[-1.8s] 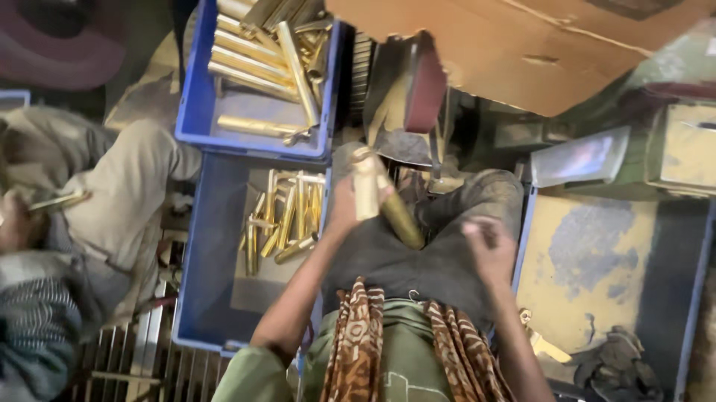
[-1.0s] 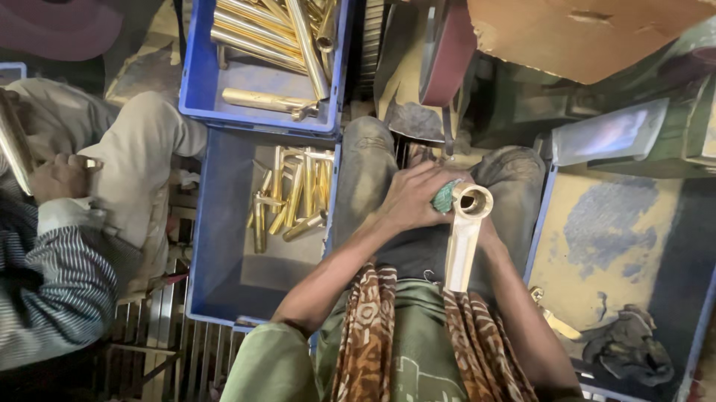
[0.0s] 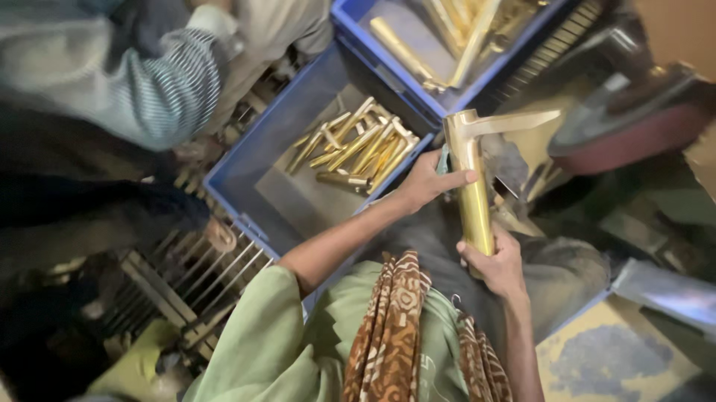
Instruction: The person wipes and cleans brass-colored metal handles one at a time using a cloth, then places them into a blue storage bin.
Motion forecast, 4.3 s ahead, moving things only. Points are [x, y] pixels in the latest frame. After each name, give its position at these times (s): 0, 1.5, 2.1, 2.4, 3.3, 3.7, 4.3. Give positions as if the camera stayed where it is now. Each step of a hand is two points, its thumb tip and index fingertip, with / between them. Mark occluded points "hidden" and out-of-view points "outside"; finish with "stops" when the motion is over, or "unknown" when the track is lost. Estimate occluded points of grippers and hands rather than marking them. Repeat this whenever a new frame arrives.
brass L-shaped handle: [471, 184] [383, 110] hidden hidden hidden hidden hidden
small green cloth: [443, 161] [379, 109] [431, 168] [499, 197] [505, 196] [490, 209] [506, 239]
left hand: [475, 174]/[477, 160] [382, 120]/[377, 105] [446, 170]/[434, 150] [507, 206]/[505, 183] [520, 205]/[511, 182] [510, 216]/[498, 191] [527, 246]/[514, 218]
right hand: [463, 242]/[476, 227] [479, 231]/[479, 223] [580, 265]/[632, 268] [590, 274]/[637, 278] [586, 270]/[616, 266] [582, 261]/[605, 255] [588, 269]/[609, 268]

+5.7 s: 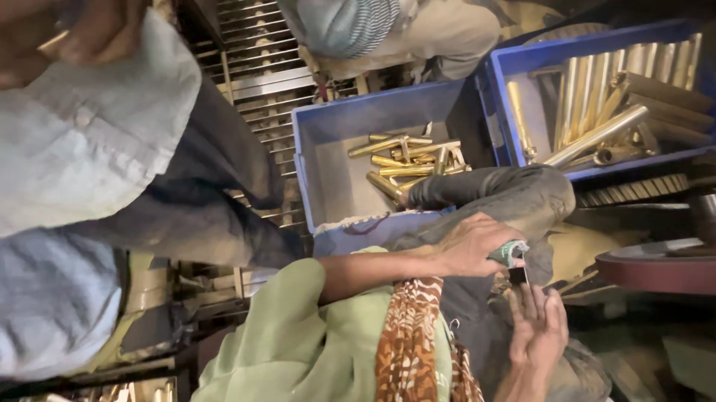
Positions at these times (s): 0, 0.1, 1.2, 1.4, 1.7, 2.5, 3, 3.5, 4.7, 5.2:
small green cloth: [508, 252] [503, 253] [495, 257] [497, 258] [491, 249] [481, 245] [480, 258] [482, 260] [468, 221] [472, 223]
left hand: [517, 268]/[520, 242] [510, 268]/[518, 242] [509, 271]/[505, 251] [511, 275]/[507, 256] [506, 265]/[496, 249] [496, 262]/[486, 241] [491, 277]/[489, 262] [491, 280]/[494, 264] [479, 236]/[477, 224] [482, 238]/[480, 226]
right hand: [558, 305]/[551, 294] [570, 297]/[553, 286] [540, 311]/[539, 306] [542, 309]/[541, 305] [542, 307]/[540, 302] [530, 309]/[535, 304] [521, 318]/[533, 339] [471, 318]/[493, 318] outside [544, 399]/[549, 391]

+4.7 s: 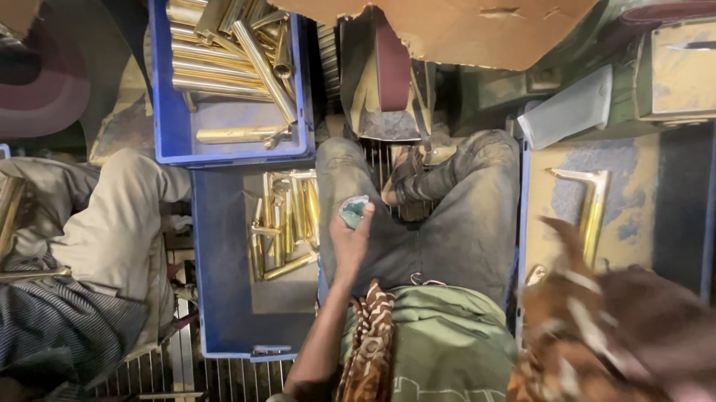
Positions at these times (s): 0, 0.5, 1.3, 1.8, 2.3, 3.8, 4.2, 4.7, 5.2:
brass L-shaped handle: [593, 212] [593, 212] [595, 215] [578, 224] [572, 227] [454, 229] [445, 216] [470, 225] [458, 221]
small green cloth: [354, 211] [357, 207] [381, 209] [384, 210] [388, 207] [384, 212] [376, 204] [368, 195] [382, 201]
left hand: [370, 206]/[361, 200] [373, 202]/[363, 197] [389, 203]/[392, 202] [400, 209]/[396, 204] [405, 209]/[398, 203] [394, 209]/[411, 199] [384, 198]/[393, 189] [379, 196]/[383, 180] [397, 211]/[389, 177]
right hand: [533, 268]/[533, 256] [505, 280]/[501, 267] [569, 244]/[599, 244] [537, 248]/[552, 257] [571, 214]/[564, 217] [444, 207]/[470, 195] [458, 216]/[468, 195] [447, 234]/[461, 206] [445, 227]/[456, 200]

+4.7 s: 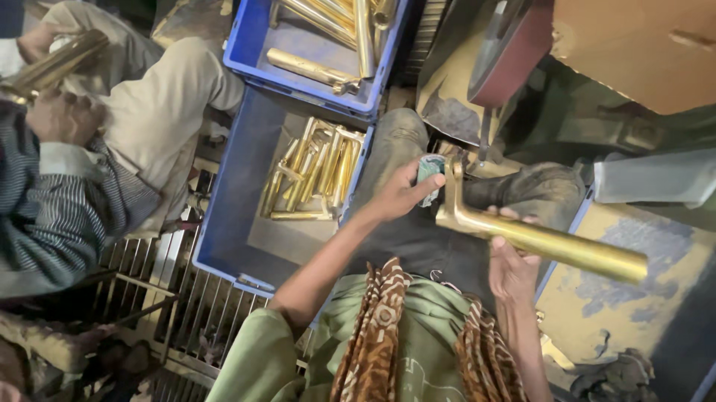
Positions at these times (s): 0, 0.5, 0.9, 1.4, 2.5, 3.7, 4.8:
brass L-shaped handle: [531, 238] [523, 231] [514, 223] [493, 210] [479, 191] [472, 192] [482, 207]
small green cloth: [430, 175] [445, 186] [449, 177] [453, 165] [453, 142] [450, 139] [449, 180]
left hand: [442, 180]/[448, 166] [457, 200]/[461, 165] [464, 194]/[466, 157] [465, 172]/[465, 154] [464, 142]/[467, 144] [458, 138]/[460, 144] [460, 197]/[461, 165]
right hand: [497, 240]/[520, 218] [494, 233]/[515, 210] [495, 219]/[494, 205] [479, 215]/[465, 214] [483, 200]/[492, 186] [480, 205]/[487, 185] [487, 211]/[497, 196]

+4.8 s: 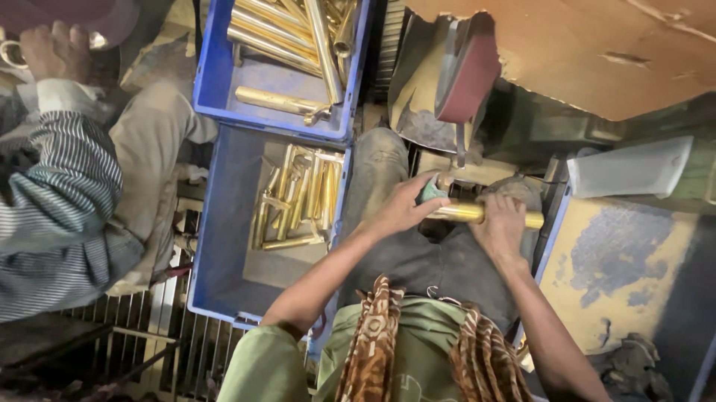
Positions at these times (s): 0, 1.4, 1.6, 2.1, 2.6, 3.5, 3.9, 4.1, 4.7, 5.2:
brass L-shaped handle: [468, 212] [476, 198] [479, 194] [466, 203] [466, 200] [462, 198] [465, 199] [473, 195] [460, 202] [486, 218]
small green cloth: [432, 191] [421, 169] [423, 170] [430, 169] [436, 154] [431, 149] [429, 160] [433, 154] [428, 158] [411, 176]
left hand: [444, 207]/[442, 174] [430, 176]/[430, 165] [431, 175]/[428, 159] [444, 172]/[439, 156] [448, 158]/[443, 157] [442, 148]/[441, 154] [441, 160]/[435, 153] [443, 156]/[440, 150] [440, 156]/[437, 165] [408, 168]/[421, 164]
right hand: [473, 215]/[481, 199] [649, 262]/[703, 227] [615, 248]/[665, 205] [469, 215]/[477, 189] [474, 208]/[480, 194] [473, 206]/[478, 193] [483, 204]/[504, 176] [557, 215]/[596, 186] [459, 220]/[463, 189] [472, 228]/[489, 207]

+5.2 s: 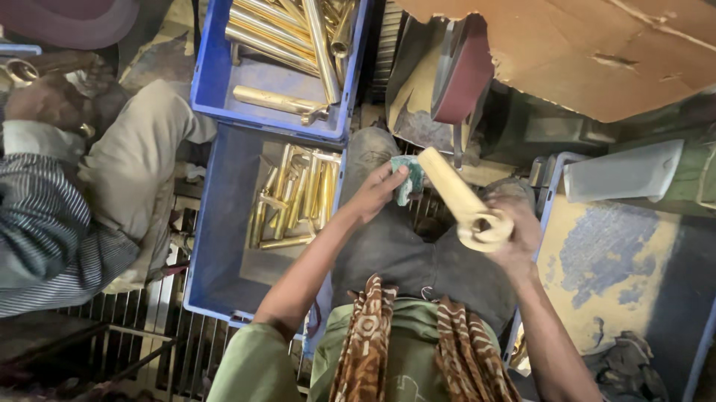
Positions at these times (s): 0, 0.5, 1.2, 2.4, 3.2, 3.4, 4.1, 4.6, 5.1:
brass L-shaped handle: [479, 218] [487, 174] [482, 177] [465, 166] [458, 169] [469, 169] [493, 171] [476, 164] [465, 172]
small green cloth: [406, 175] [416, 159] [431, 156] [421, 146] [415, 146] [426, 148] [434, 176] [413, 156] [415, 147]
left hand: [404, 167]/[417, 164] [415, 160]/[420, 146] [433, 148]/[441, 146] [420, 134]/[428, 134] [416, 136]/[423, 137] [424, 138]/[432, 137] [440, 185]/[446, 153] [416, 158]/[420, 138] [415, 137]/[421, 126]
right hand: [465, 228]/[482, 207] [467, 189]/[476, 175] [467, 184]/[466, 180] [450, 168]/[452, 162] [445, 171]/[447, 164] [454, 174]/[456, 171] [468, 181]/[485, 159] [456, 179]/[466, 164] [448, 176]/[455, 164]

